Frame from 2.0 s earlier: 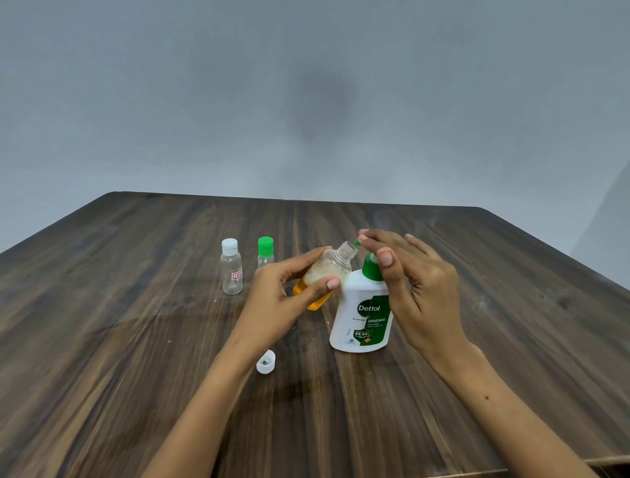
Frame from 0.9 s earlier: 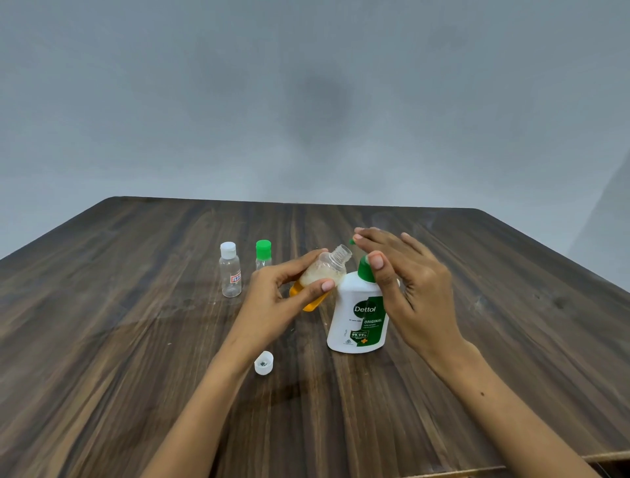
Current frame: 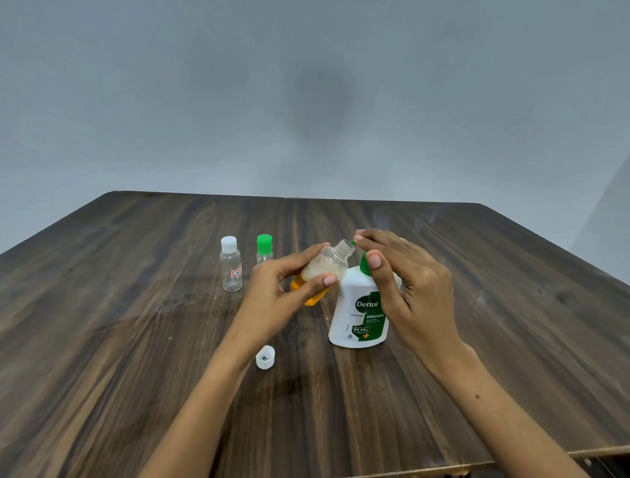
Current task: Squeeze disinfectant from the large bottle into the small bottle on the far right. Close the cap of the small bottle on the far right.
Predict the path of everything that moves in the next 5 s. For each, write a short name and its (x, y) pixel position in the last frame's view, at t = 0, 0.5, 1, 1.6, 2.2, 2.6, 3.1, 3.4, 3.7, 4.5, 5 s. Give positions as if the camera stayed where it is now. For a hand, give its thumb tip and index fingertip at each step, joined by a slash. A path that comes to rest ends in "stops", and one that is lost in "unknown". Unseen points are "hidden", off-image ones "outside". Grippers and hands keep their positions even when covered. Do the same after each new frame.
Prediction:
small clear bottle with orange liquid: (320, 272) (320, 272) (320, 273) (320, 272) (320, 272) (320, 273) (291, 278) (237, 316) (231, 338) (253, 351) (257, 351)
white bottle cap: (265, 358) (265, 358) (265, 358) (265, 358) (265, 358) (265, 358) (265, 358) (265, 358) (262, 360) (267, 297) (259, 306)
left hand: (332, 279)/(328, 244) (332, 278)/(328, 244) (331, 277)/(326, 244) (332, 278)/(327, 245) (334, 278)/(329, 244) (333, 279)/(328, 245) (309, 284)/(286, 254) (251, 322)/(228, 298) (254, 339)/(220, 320) (271, 360)/(242, 337) (269, 363)/(253, 343)
right hand: (378, 248)/(359, 237) (377, 247)/(357, 234) (376, 251)/(360, 231) (379, 247)/(358, 236) (378, 250)/(356, 239) (377, 246)/(356, 234) (337, 275)/(332, 248) (271, 338)/(270, 332) (254, 358)/(255, 348) (264, 307)/(263, 287) (257, 316)/(262, 300)

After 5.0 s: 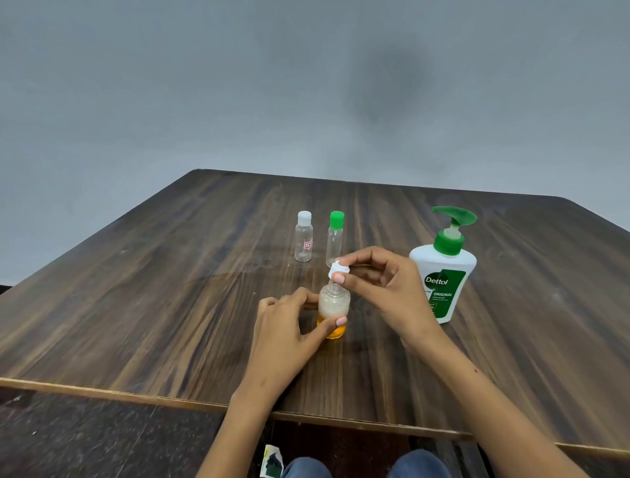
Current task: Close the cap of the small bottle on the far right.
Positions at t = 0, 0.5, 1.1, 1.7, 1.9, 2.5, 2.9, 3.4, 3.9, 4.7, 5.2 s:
small clear bottle with orange liquid: (334, 309) (334, 311) (334, 309) (334, 310) (334, 309) (336, 311) (336, 311) (338, 310) (338, 312) (340, 312) (351, 285)
white bottle cap: (339, 271) (339, 280) (337, 279) (338, 281) (337, 281) (339, 282) (339, 283) (340, 283) (342, 284) (344, 285) (353, 260)
left hand: (347, 319)/(328, 304) (346, 317)/(325, 306) (346, 316)/(324, 309) (344, 320)/(323, 309) (344, 319)/(322, 309) (347, 320)/(325, 309) (347, 319)/(324, 311) (350, 319)/(337, 297) (351, 325)/(336, 299) (351, 329)/(338, 298) (362, 296)/(345, 278)
right hand: (336, 279)/(340, 266) (324, 291)/(344, 273) (329, 292)/(338, 270) (333, 292)/(342, 265) (341, 291)/(337, 251) (336, 291)/(339, 249) (331, 296)/(330, 256) (345, 284)/(335, 257) (343, 294)/(339, 265) (342, 296)/(346, 265) (387, 306)/(390, 289)

